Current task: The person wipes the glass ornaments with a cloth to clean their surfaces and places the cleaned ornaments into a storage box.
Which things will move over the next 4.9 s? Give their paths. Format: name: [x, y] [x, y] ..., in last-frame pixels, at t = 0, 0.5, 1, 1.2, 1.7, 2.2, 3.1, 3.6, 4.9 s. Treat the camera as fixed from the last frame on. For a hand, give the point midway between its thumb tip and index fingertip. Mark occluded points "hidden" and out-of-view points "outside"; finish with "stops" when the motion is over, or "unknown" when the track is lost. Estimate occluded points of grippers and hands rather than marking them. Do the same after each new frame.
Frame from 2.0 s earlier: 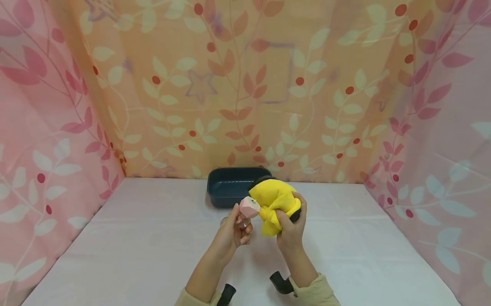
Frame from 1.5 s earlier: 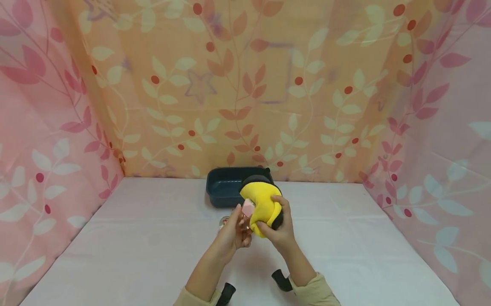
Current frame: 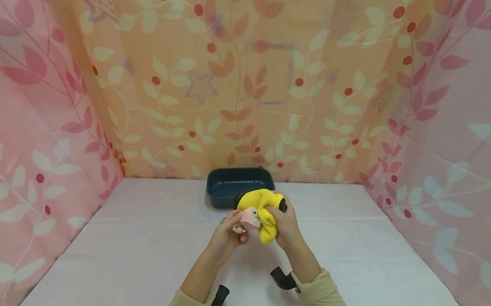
yellow cloth with black trim: [262, 210] [258, 211] [263, 210] [260, 210] [264, 210] [263, 210] [260, 212] [261, 211] [274, 214]
snow globe with pink base: [245, 221] [241, 217] [240, 213] [243, 216] [245, 212] [247, 211] [243, 210] [241, 210] [225, 186]
left hand: [242, 215] [239, 213] [233, 208] [238, 211] [239, 211] [244, 211] [240, 205] [242, 208] [222, 184]
right hand: [266, 201] [262, 202] [268, 199] [265, 198] [269, 199] [267, 200] [265, 200] [264, 204] [282, 202]

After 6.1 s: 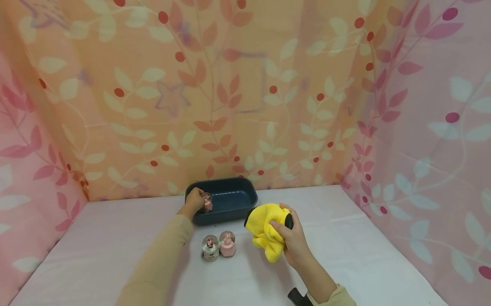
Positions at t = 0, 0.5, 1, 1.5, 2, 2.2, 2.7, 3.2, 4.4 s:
left hand: [201, 198] [196, 195] [190, 200] [185, 211] [184, 218] [187, 224] [193, 240] [203, 250] [208, 249]

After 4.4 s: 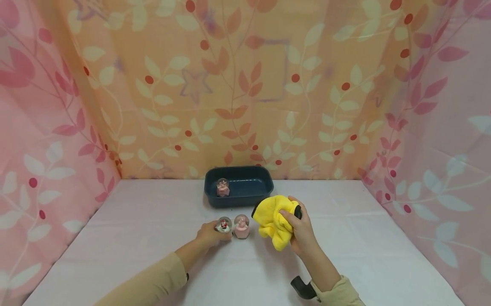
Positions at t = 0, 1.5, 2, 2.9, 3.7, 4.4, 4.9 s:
yellow cloth with black trim: [275, 219] [273, 218] [272, 219] [271, 200] [260, 197] [266, 199] [261, 195]
snow globe with white base: [224, 228] [219, 206] [222, 202] [239, 203] [243, 210] [248, 213] [244, 209]
left hand: [224, 231] [222, 209] [228, 210] [240, 206] [249, 208] [246, 209] [242, 207]
right hand: [284, 205] [282, 204] [280, 204] [278, 193] [259, 197] [271, 191] [266, 194]

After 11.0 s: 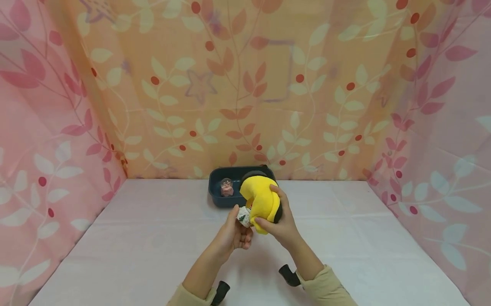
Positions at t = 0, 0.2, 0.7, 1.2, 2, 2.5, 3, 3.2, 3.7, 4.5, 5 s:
yellow cloth with black trim: [261, 198] [262, 199] [266, 199] [267, 200] [270, 195] [265, 200] [268, 202] stops
left hand: [246, 216] [247, 216] [246, 209] [246, 212] [245, 215] [254, 219] [249, 215] [247, 214] [237, 206] stops
right hand: [261, 204] [263, 204] [267, 202] [271, 198] [273, 199] [268, 202] [273, 201] [274, 201] stops

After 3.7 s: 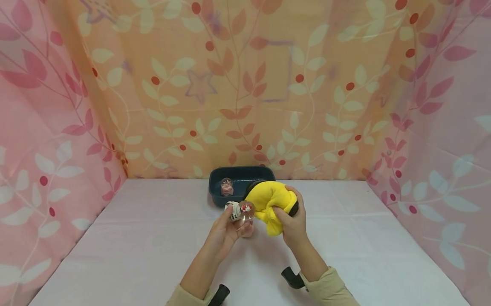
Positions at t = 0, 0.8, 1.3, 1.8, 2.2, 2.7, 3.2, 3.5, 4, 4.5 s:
yellow cloth with black trim: [272, 202] [271, 205] [271, 203] [258, 203] [257, 207] [264, 208] [259, 207] [258, 210] [261, 205] [263, 207]
snow globe with white base: [239, 210] [236, 213] [237, 212] [244, 216] [244, 218] [246, 221] [241, 220] [242, 219] [246, 216] [248, 218]
left hand: [237, 205] [238, 210] [239, 208] [246, 215] [246, 217] [246, 220] [248, 217] [245, 218] [245, 212] [245, 213]
right hand: [278, 199] [277, 199] [277, 199] [259, 204] [259, 206] [270, 200] [260, 201] [256, 204] [263, 203] [267, 202]

